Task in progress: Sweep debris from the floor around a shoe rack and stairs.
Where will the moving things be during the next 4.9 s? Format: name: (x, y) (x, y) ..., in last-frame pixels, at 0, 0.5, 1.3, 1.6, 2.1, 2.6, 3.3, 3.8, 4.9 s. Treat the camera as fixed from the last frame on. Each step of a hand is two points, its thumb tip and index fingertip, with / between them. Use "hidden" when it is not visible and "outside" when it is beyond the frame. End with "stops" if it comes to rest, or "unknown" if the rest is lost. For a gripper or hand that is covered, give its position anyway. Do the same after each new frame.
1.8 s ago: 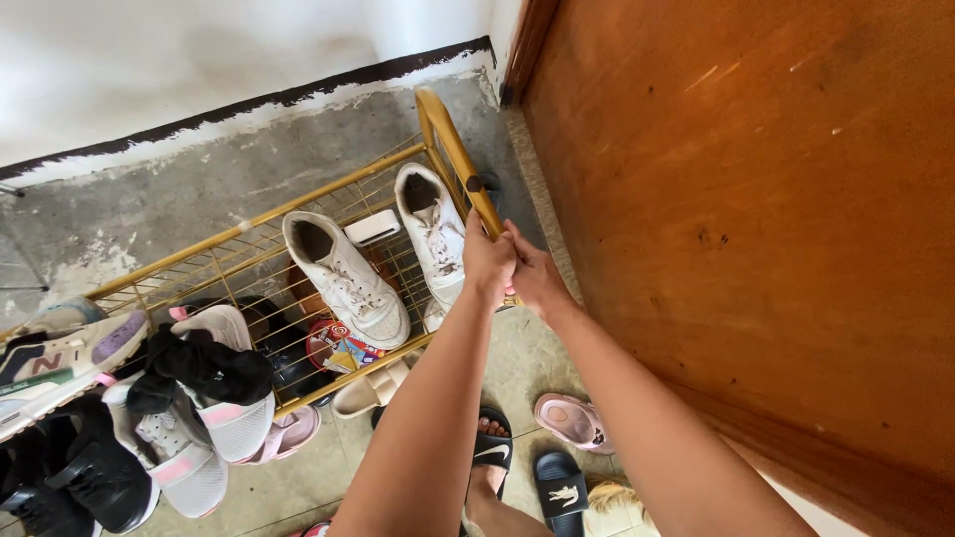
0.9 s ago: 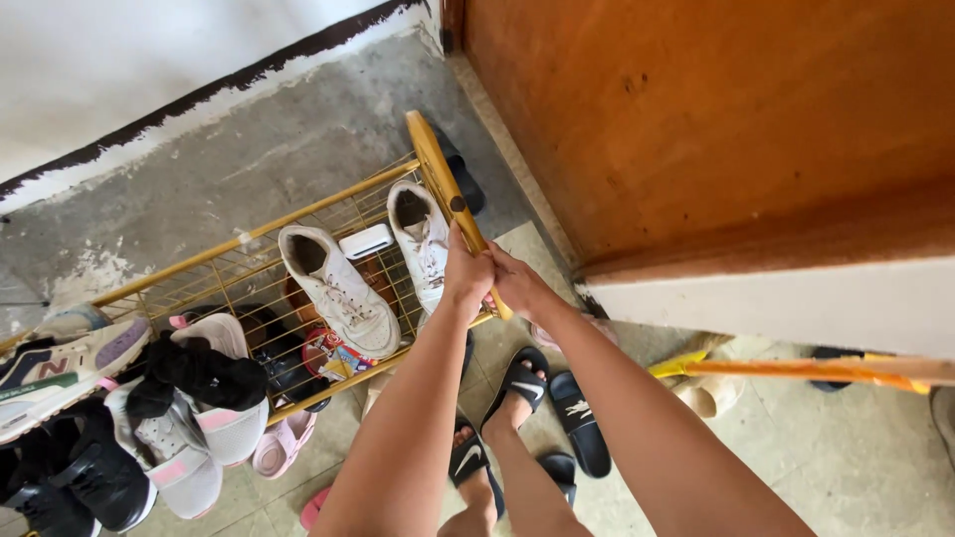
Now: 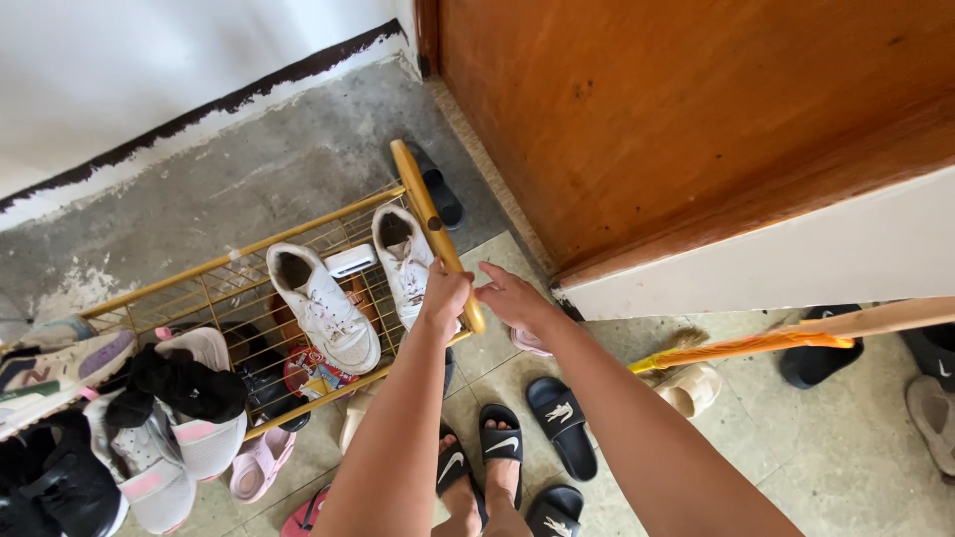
yellow wire shoe rack: (239, 340) (193, 365) stops
orange-handled broom: (754, 345) (754, 345) (777, 361) (805, 415) outside (790, 506) (686, 334) (506, 177) (387, 85)
left hand: (470, 275)/(446, 256) (535, 303)/(502, 258) (695, 368)/(654, 324) (697, 377)/(651, 324) (773, 485)/(775, 484) (846, 533)/(822, 493) (691, 434)/(676, 407) (307, 343)/(297, 306) (200, 132)/(202, 136)
right hand: (477, 291)/(481, 262) (616, 315)/(611, 301) (821, 317)/(825, 310) (825, 387)/(832, 382) outside outside (776, 469)/(789, 483) (559, 285)/(565, 263) (420, 97)/(417, 111)

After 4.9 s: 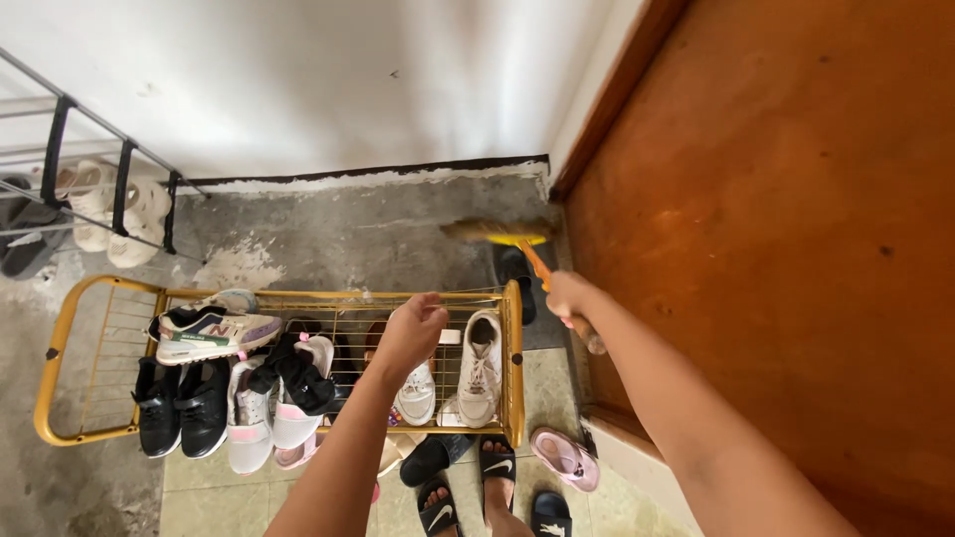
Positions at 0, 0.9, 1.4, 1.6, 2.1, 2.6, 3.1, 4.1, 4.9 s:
orange-handled broom: (537, 268) (565, 300) (551, 252) (545, 260) (557, 269) (563, 208) (528, 174) (541, 155) (532, 177)
left hand: (443, 310)/(436, 298) (454, 309)/(445, 297) (413, 304)/(406, 292) (389, 316)/(385, 305) (398, 309)/(392, 295) (411, 253)/(403, 248) (388, 247)/(381, 243) (366, 265)/(363, 263) (370, 252)/(367, 249)
right hand: (556, 301)/(550, 304) (605, 334)/(606, 335) (573, 284)/(578, 286) (571, 285)/(572, 287) (584, 297)/(582, 296) (581, 207)/(578, 215) (582, 172)/(593, 177) (568, 179)/(577, 182) (546, 208)/(552, 213)

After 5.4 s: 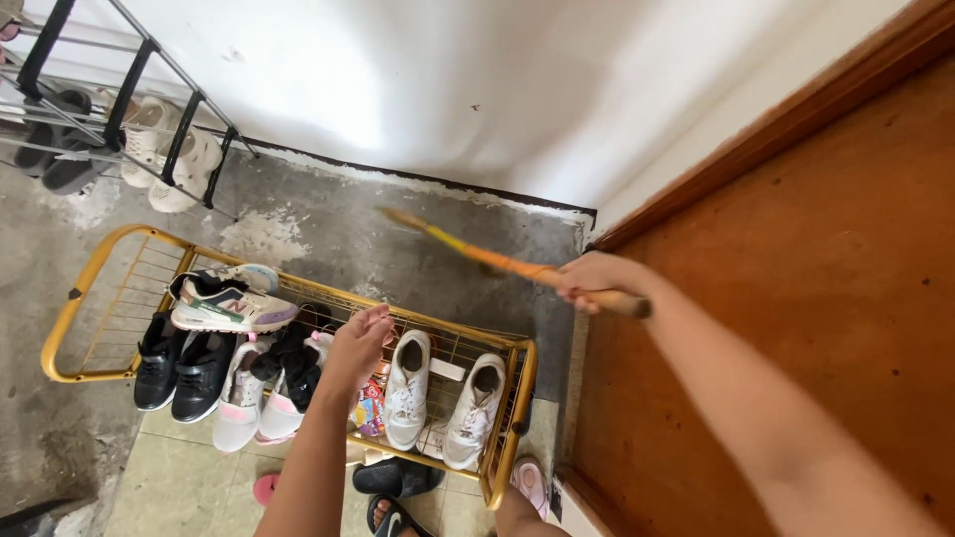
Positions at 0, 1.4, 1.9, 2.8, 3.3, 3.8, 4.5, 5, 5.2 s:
orange-handled broom: (507, 264) (449, 290) (514, 249) (447, 246) (397, 301) (247, 353) (207, 348) (165, 267) (140, 271)
left hand: (389, 320)/(387, 308) (336, 354)/(341, 342) (376, 317)/(378, 306) (360, 334)/(364, 323) (241, 402)/(251, 382) outside/(10, 515) outside outside outside
right hand: (555, 290)/(560, 295) (461, 326)/(463, 327) (587, 280)/(575, 276) (494, 277)/(499, 277) (441, 339)/(446, 344) (276, 397)/(277, 407) (231, 380)/(232, 384) (181, 296)/(186, 303) (159, 296)/(167, 307)

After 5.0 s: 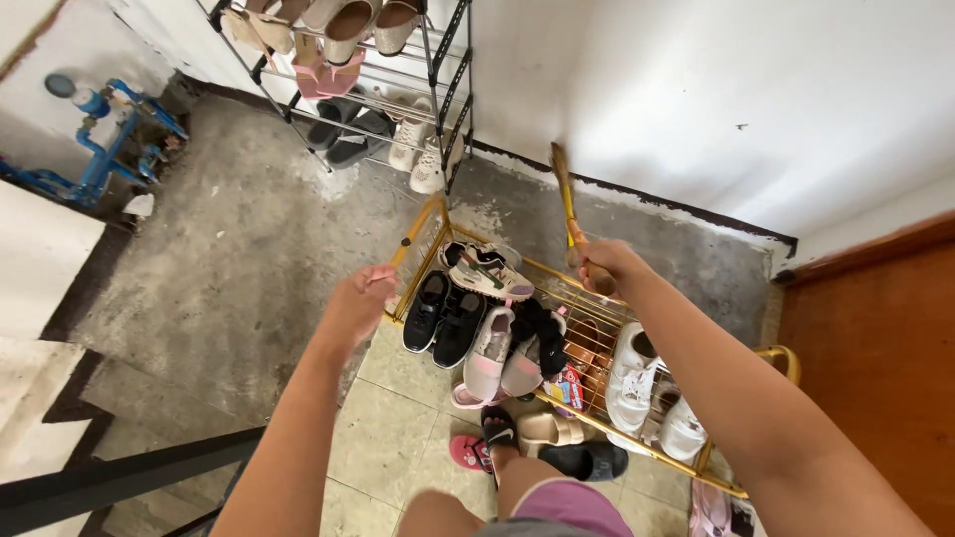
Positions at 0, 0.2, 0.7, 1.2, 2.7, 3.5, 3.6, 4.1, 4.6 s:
orange-handled broom: (573, 227) (556, 226) (490, 210) (467, 210) (578, 176) (511, 142) (499, 148) (488, 123) (498, 160)
left hand: (391, 281)/(393, 271) (369, 265)/(375, 256) (306, 220)/(317, 214) (304, 209)/(319, 206) (405, 138)/(413, 144) (392, 118)/(403, 126) (386, 121)/(396, 128) (374, 118)/(384, 125) (386, 135)/(396, 141)
right hand: (579, 251)/(584, 258) (569, 248)/(572, 258) (516, 258)/(515, 264) (474, 263)/(473, 270) (592, 221)/(592, 227) (509, 180)/(509, 186) (489, 182)/(494, 191) (498, 157)/(500, 166) (534, 175)/(538, 184)

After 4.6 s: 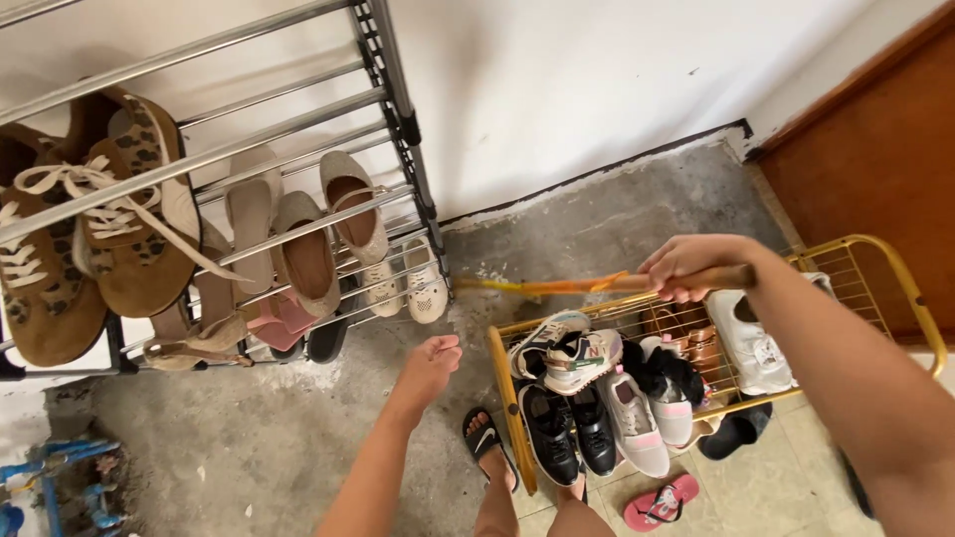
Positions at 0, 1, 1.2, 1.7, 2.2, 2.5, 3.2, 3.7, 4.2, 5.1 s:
orange-handled broom: (582, 285) (586, 257) (649, 257) (542, 276) (537, 268) (561, 290) (581, 309) (630, 257) (648, 273) (539, 390)
left hand: (457, 352)/(456, 341) (513, 318)/(509, 309) (481, 324)/(481, 316) (456, 324)/(453, 314) (448, 345)/(447, 338) (439, 352)/(440, 343) (469, 368)/(470, 358) (489, 372)/(489, 360) (511, 354)/(514, 344) (427, 463)/(431, 438)
right hand: (657, 287)/(640, 280) (655, 282)/(659, 290) (682, 292)/(683, 295) (570, 316)/(571, 324) (569, 310)/(562, 292) (615, 311)/(623, 315) (655, 324)/(643, 327) (657, 326)/(650, 311) (731, 309)/(715, 301) (590, 414)/(592, 410)

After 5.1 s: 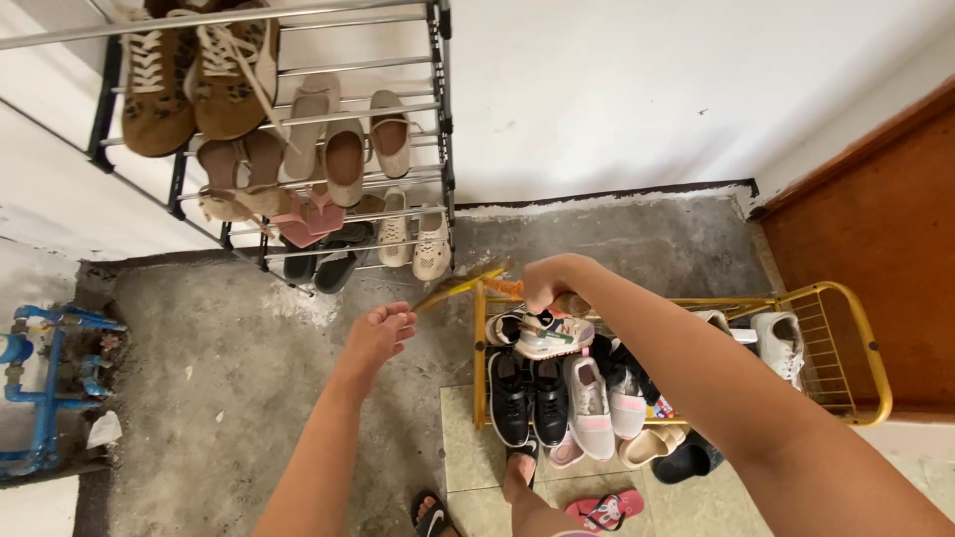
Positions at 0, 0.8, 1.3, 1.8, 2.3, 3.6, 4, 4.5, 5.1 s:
orange-handled broom: (504, 285) (469, 298) (448, 284) (368, 309) (384, 332) (195, 365) (38, 362) outside outside
left hand: (400, 316)/(408, 307) (343, 381)/(352, 369) (372, 339)/(378, 331) (305, 288)/(316, 281) (319, 309)/(334, 303) (211, 335)/(226, 329) (11, 354)/(40, 346) outside outside
right hand: (541, 311)/(544, 313) (487, 306)/(491, 304) (470, 291)/(467, 294) (398, 309)/(408, 315) (406, 375)/(409, 365) (228, 379)/(236, 388) (62, 380)/(69, 385) outside outside

